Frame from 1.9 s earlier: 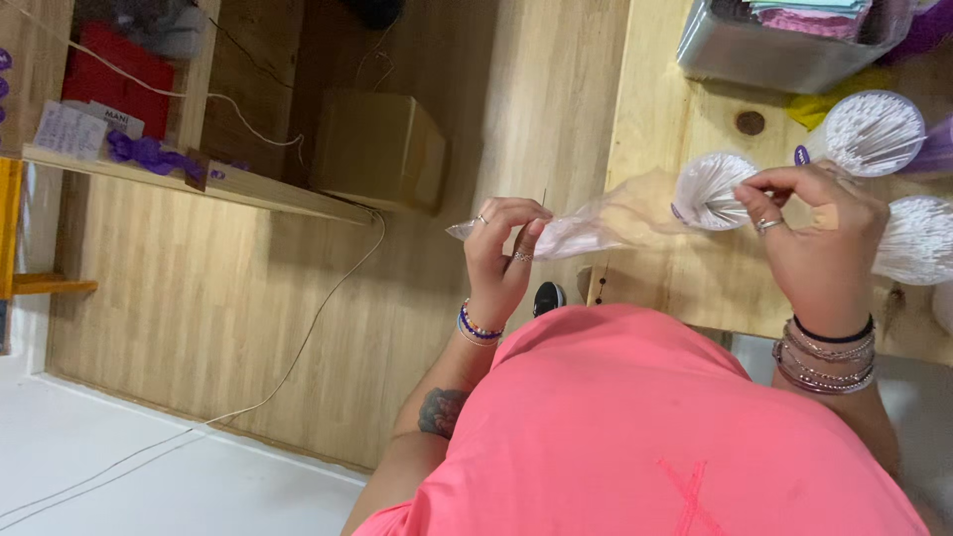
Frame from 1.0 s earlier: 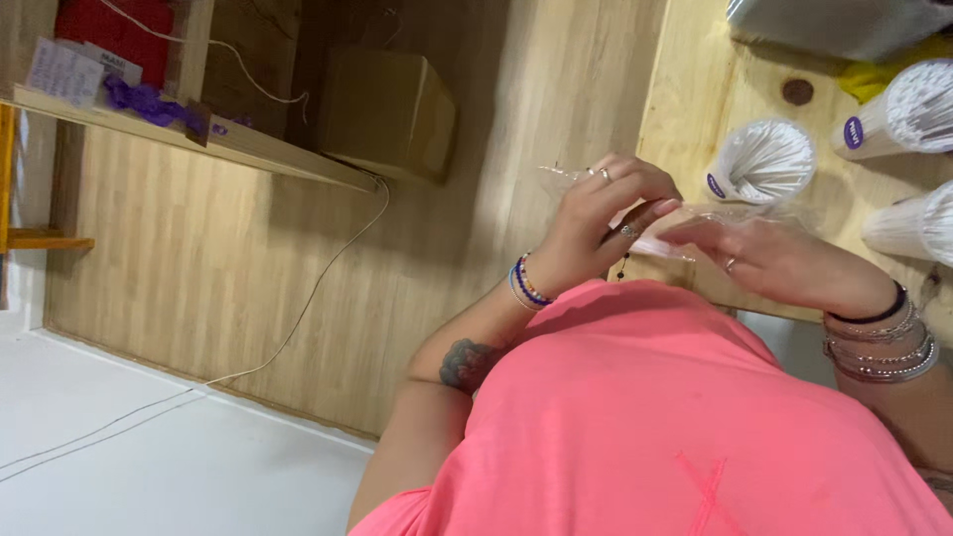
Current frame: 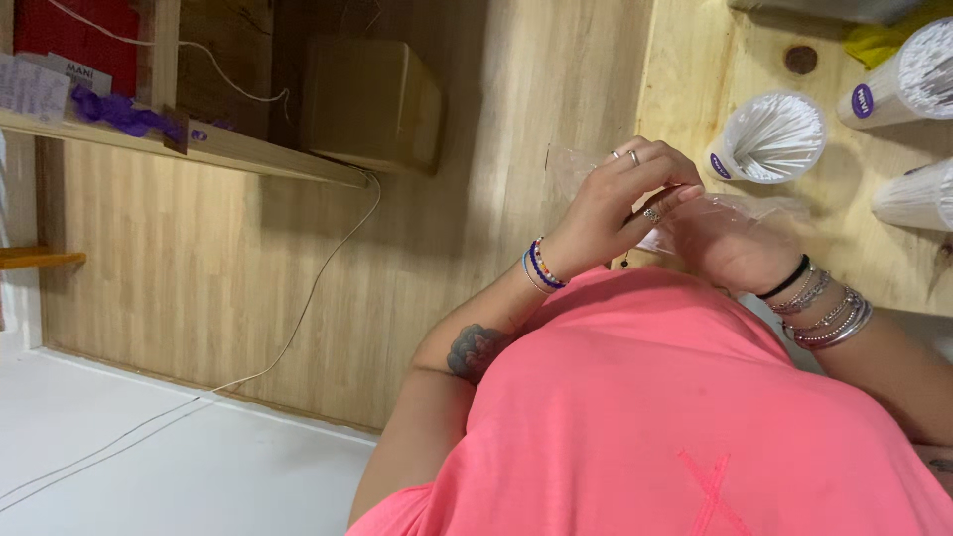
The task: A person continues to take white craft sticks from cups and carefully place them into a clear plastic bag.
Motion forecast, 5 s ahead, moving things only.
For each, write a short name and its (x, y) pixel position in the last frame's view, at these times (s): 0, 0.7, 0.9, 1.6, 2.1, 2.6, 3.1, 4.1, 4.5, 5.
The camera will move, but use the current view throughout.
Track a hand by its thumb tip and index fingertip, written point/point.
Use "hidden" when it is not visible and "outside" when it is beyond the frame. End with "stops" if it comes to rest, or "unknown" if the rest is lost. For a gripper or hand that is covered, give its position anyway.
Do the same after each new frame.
clear plastic bag: (670, 216) (669, 220) (669, 220) (663, 224) (654, 217) (599, 204) (581, 207) (624, 188) (642, 208) (625, 231)
white craft stick: hidden hidden hidden hidden hidden hidden (789, 133) (845, 134) (716, 176) hidden
left hand: (691, 191)/(695, 192) (678, 188)/(681, 190) (669, 186)/(667, 190) (666, 201)/(668, 204) (636, 193)/(641, 193) (548, 209)/(557, 214) (534, 206)/(541, 211) (569, 180)/(574, 187) (591, 201)/(598, 206) (570, 228)/(573, 233)
right hand: (688, 216)/(694, 204) (675, 227)/(690, 236) (710, 256)/(706, 244) (651, 247)/(646, 230) (816, 247)/(787, 251) (771, 146)/(796, 113) (805, 128)/(829, 104) (921, 128)/(934, 129) (780, 168)/(791, 164) (763, 129)/(774, 121)

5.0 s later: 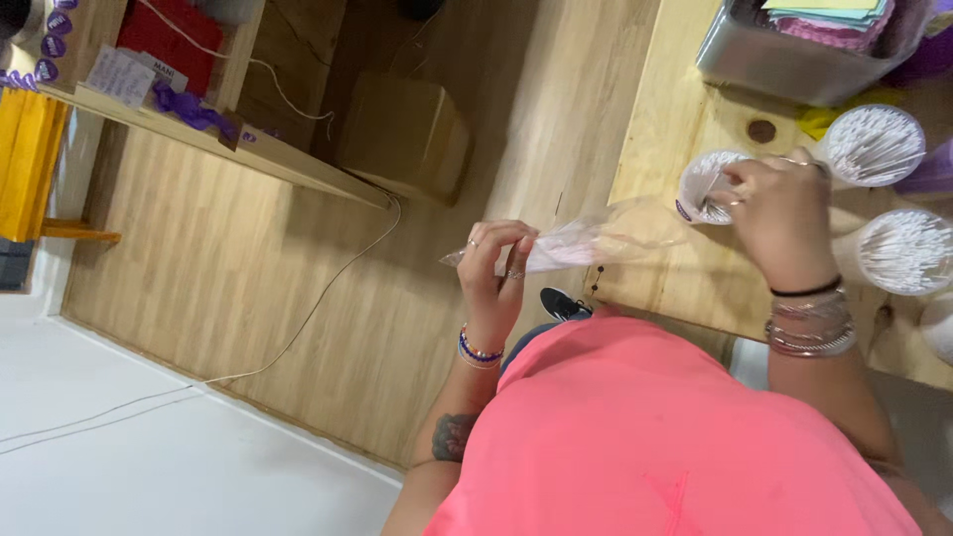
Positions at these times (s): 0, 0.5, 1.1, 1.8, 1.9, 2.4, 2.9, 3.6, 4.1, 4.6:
clear plastic bag: (570, 246) (566, 241) (574, 224) (579, 223) (577, 223) (578, 224) (575, 220) (580, 225) stops
white craft stick: hidden (731, 184) (628, 217) hidden hidden hidden hidden hidden hidden hidden
white craft stick: hidden hidden hidden hidden (717, 190) (646, 222) hidden hidden hidden hidden
white craft stick: hidden hidden hidden hidden hidden hidden hidden (729, 184) (714, 207) (713, 226)
left hand: (525, 237)/(529, 242) (519, 233)/(526, 240) (540, 215)/(544, 220) (538, 217)/(545, 222) (536, 217)/(542, 223) (545, 216)/(549, 221) stops
right hand: (716, 189)/(726, 184) (749, 172)/(763, 173) (656, 223)/(668, 210) (711, 185)/(717, 184) (725, 182)/(741, 183) (672, 215)/(685, 211) (726, 190)/(736, 181) (746, 170)/(761, 175) (750, 195)/(762, 204) (748, 218)/(760, 229)

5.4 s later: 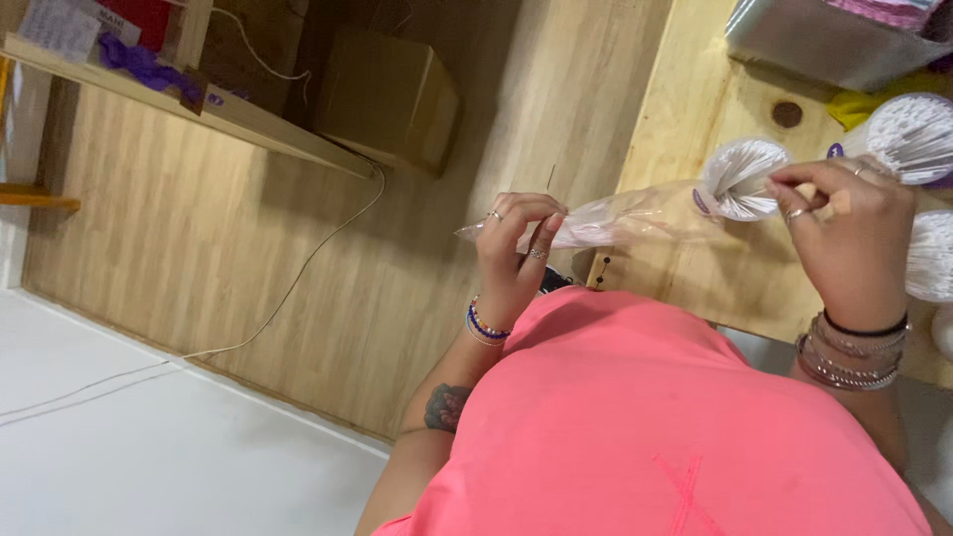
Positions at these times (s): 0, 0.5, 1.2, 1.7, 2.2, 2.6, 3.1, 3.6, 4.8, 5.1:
white craft stick: hidden hidden hidden hidden hidden (749, 177) (759, 216) (659, 217) hidden hidden
right hand: (767, 187)/(769, 185) (729, 172)/(738, 173) (741, 200)/(755, 208) (779, 183)/(789, 176) (724, 167)/(733, 169) (768, 170)/(784, 175) (810, 203)/(830, 213) (690, 220)/(697, 215) (746, 152)/(748, 147) (754, 156)/(774, 151)

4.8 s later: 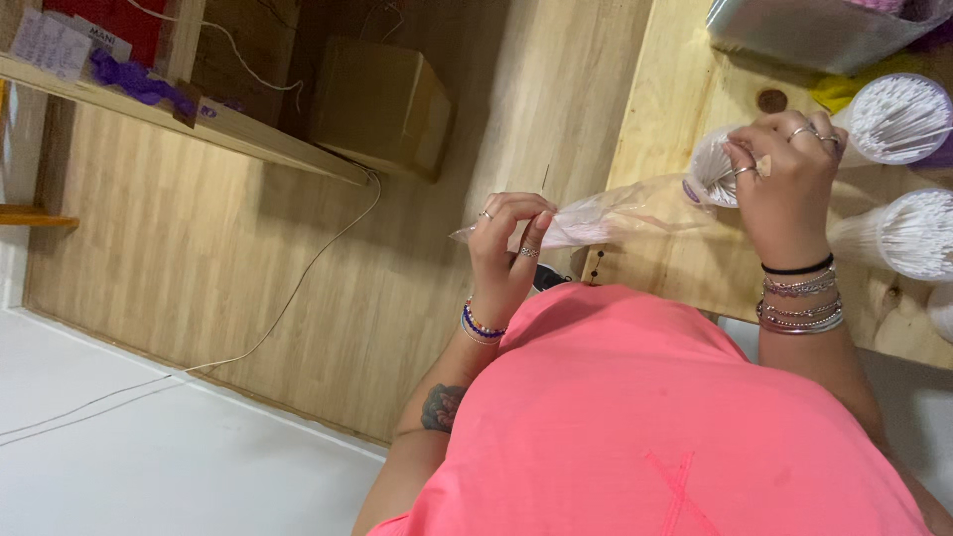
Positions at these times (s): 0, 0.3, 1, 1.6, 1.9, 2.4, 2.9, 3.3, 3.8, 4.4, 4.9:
white craft stick: hidden (724, 159) (618, 214) hidden hidden hidden hidden hidden hidden hidden hidden
white craft stick: hidden hidden hidden hidden hidden (752, 162) (730, 206) (654, 205) hidden hidden hidden
right hand: (731, 142)/(733, 137) (739, 145)/(758, 139) (647, 212)/(664, 210) (745, 162)/(754, 152) (741, 166)/(747, 166) (790, 148)/(809, 155) (785, 187)/(801, 197) (688, 197)/(703, 194) (742, 172)/(749, 169) (802, 170)/(809, 177) (731, 187)/(743, 169)

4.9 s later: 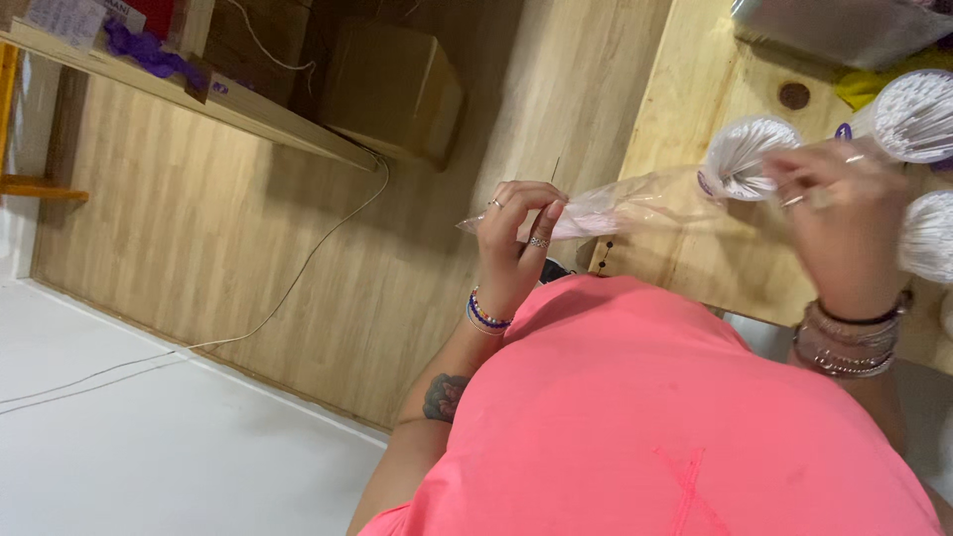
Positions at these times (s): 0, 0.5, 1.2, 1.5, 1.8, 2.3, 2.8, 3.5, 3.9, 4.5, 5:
white craft stick: hidden hidden (760, 156) (775, 153) (756, 200) hidden hidden hidden hidden hidden hidden
white craft stick: hidden hidden hidden hidden hidden hidden hidden (774, 153) (795, 162) (640, 211) hidden
right hand: (751, 182)/(764, 164) (777, 155)/(784, 151) (783, 145)/(803, 152) (819, 154)/(840, 158) (801, 188)/(823, 201) (724, 210)/(729, 204) (774, 164)/(786, 153) (822, 152)/(836, 151) (853, 166)/(868, 169) (661, 212)/(675, 208) (789, 171)/(805, 161)

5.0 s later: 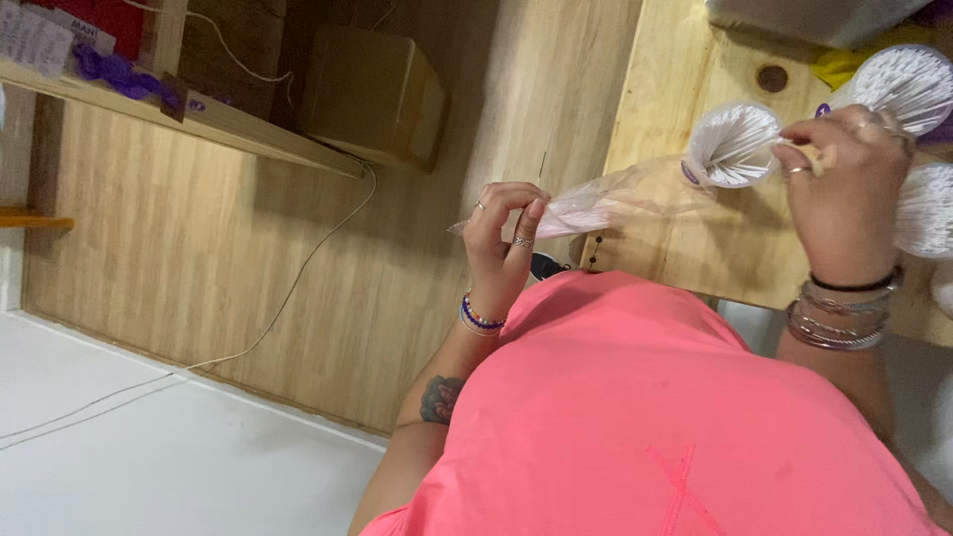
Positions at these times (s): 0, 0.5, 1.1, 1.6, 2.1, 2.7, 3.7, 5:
clear plastic bag: (575, 210) (569, 209) (572, 213) (581, 216) (582, 217) (547, 172) (703, 67) (680, 97)
white craft stick: hidden (746, 150) (614, 198) hidden hidden hidden hidden hidden
left hand: (537, 201)/(542, 208) (531, 203)/(536, 209) (533, 206)/(538, 211) (544, 208)/(549, 212) (547, 205)/(558, 210) (506, 158)/(533, 154) (657, 35)/(714, 36) (648, 52)/(695, 51)
right hand: (771, 154)/(786, 142) (772, 149)/(787, 144) (634, 197)/(650, 195) (617, 233)/(631, 212) (730, 194)/(713, 180) (756, 144)/(749, 139) (788, 202)/(797, 197) (815, 296)/(777, 273)

